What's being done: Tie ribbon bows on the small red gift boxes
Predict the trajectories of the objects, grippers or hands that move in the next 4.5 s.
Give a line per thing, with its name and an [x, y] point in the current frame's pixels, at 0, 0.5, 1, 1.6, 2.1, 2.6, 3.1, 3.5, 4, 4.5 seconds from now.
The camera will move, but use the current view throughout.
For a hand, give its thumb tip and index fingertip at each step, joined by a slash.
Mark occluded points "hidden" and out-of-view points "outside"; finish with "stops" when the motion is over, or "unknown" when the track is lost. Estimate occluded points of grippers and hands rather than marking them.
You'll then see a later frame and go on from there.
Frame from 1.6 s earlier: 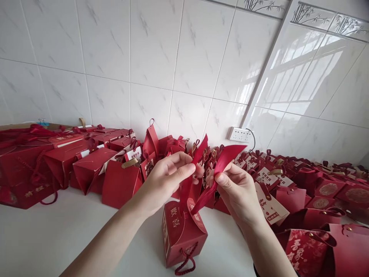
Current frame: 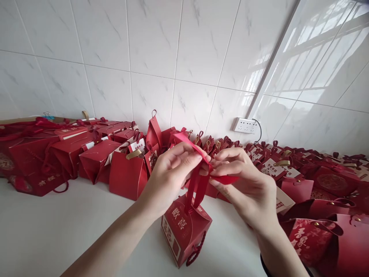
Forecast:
red satin ribbon: [203, 167] [200, 177] [208, 183] [205, 178] [187, 211] [186, 208] [188, 209] [188, 215] [187, 214] [186, 217]
left hand: [201, 154]/[208, 159] [202, 169]/[206, 178] [203, 179]/[205, 188] [190, 184]/[187, 195] [125, 233]/[113, 246] [138, 207]/[143, 203] [174, 213]/[168, 219] [173, 219]/[172, 227] [171, 215]/[158, 225] [166, 221]/[151, 227]
right hand: [212, 178]/[211, 177] [201, 183]/[209, 169] [208, 176]/[200, 169] [224, 159]/[226, 150] [239, 185]/[242, 178] [221, 201]/[221, 202] [199, 211]/[207, 215] [200, 221]/[208, 231] [207, 210]/[212, 228] [208, 219]/[215, 234]

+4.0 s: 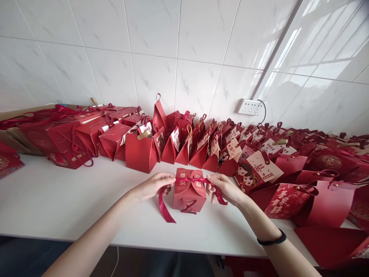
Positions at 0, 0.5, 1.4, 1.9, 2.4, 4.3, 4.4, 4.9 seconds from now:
red satin ribbon: [190, 181] [190, 184] [191, 185] [192, 185] [190, 187] [190, 180] [189, 182] [183, 185]
left hand: [177, 180]/[168, 187] [174, 184]/[163, 188] [177, 185]/[174, 193] [179, 185]/[177, 189] [176, 189]/[169, 200] [174, 201]/[179, 197] [179, 192]/[180, 186] [183, 192]/[170, 197]
right hand: [206, 176]/[210, 190] [207, 183]/[212, 195] [204, 184]/[207, 199] unknown

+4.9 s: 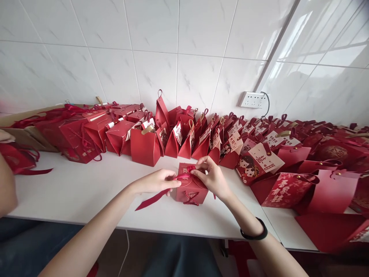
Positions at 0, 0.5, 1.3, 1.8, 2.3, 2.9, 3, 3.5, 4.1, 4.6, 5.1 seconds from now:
red satin ribbon: [186, 175] [186, 171] [186, 171] [188, 171] [187, 169] [188, 172] [189, 171] stops
left hand: [185, 181]/[173, 186] [184, 170]/[179, 176] [184, 173]/[187, 174] [183, 173]/[181, 176] [185, 168]/[178, 173] [188, 165]/[183, 172] [192, 164]/[188, 171] [198, 161]/[194, 162] [190, 169]/[188, 171] [192, 168]/[191, 169] [193, 166]/[188, 170]
right hand: [191, 169]/[196, 166] [192, 169]/[187, 169] [190, 169]/[191, 170] [189, 169]/[191, 170] [189, 170]/[191, 172] [191, 169]/[185, 170] [191, 170]/[185, 171] [188, 170]/[187, 174] [191, 168]/[192, 171] stops

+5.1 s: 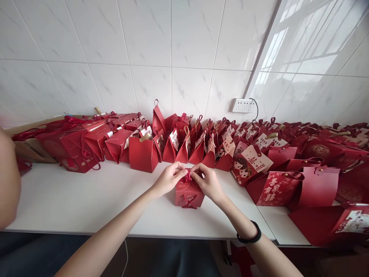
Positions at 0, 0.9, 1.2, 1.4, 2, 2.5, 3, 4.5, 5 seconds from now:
red satin ribbon: [188, 175] [189, 175] [192, 175] [190, 177] [190, 178] [189, 179] [188, 178] [188, 182] [192, 181]
left hand: [189, 170]/[185, 174] [191, 171]/[189, 175] [190, 172]/[189, 176] [188, 170]/[186, 175] [180, 181]/[178, 185] [179, 181]/[177, 187] [181, 178]/[177, 187] [179, 180]/[179, 181] [180, 181]/[188, 184]
right hand: [191, 172]/[191, 174] [194, 178]/[191, 179] [195, 176]/[193, 180] [200, 177]/[196, 180] [210, 180]/[202, 182] [211, 174]/[212, 187] [196, 178]/[210, 190] [181, 176]/[183, 179] [185, 172]/[185, 177]

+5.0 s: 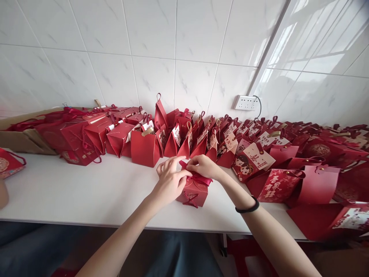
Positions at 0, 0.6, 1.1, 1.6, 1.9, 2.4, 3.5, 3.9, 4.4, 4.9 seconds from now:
left hand: [183, 175]/[190, 178] [186, 174]/[194, 176] [191, 175]/[193, 177] [184, 171]/[174, 182] [185, 172]/[177, 181] [184, 173]/[177, 182] [169, 191]/[170, 204] [179, 171]/[172, 183] [187, 186]/[186, 199] [186, 173]/[188, 178]
right hand: [187, 167]/[187, 172] [208, 162]/[208, 173] [201, 159]/[206, 166] [205, 174]/[218, 191] [204, 173]/[210, 185] [209, 176]/[216, 186] [220, 180]/[222, 175] [223, 172]/[214, 190] [209, 177]/[211, 191] [207, 182]/[209, 196]

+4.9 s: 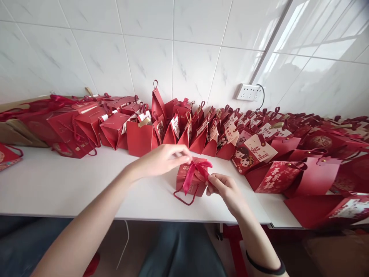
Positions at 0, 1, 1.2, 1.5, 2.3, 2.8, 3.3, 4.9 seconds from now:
small red gift box with cord handle: [191, 178] [192, 180] [191, 181] [191, 180] [192, 179] [191, 178] [190, 178] [254, 219]
red satin ribbon: [194, 165] [193, 169] [193, 168] [192, 169] [191, 168] [190, 167] [189, 167] [276, 247]
left hand: [185, 167]/[187, 172] [193, 166]/[198, 170] [193, 166]/[197, 169] [193, 167]/[197, 170] [178, 150]/[180, 152] [180, 159]/[173, 169] [174, 160]/[172, 173] outside
right hand: [207, 175]/[209, 189] [207, 174]/[205, 188] [204, 176]/[202, 190] [201, 183]/[199, 200] [212, 194]/[219, 203] [199, 156]/[207, 167] [207, 163]/[211, 174] [250, 234]/[309, 206]

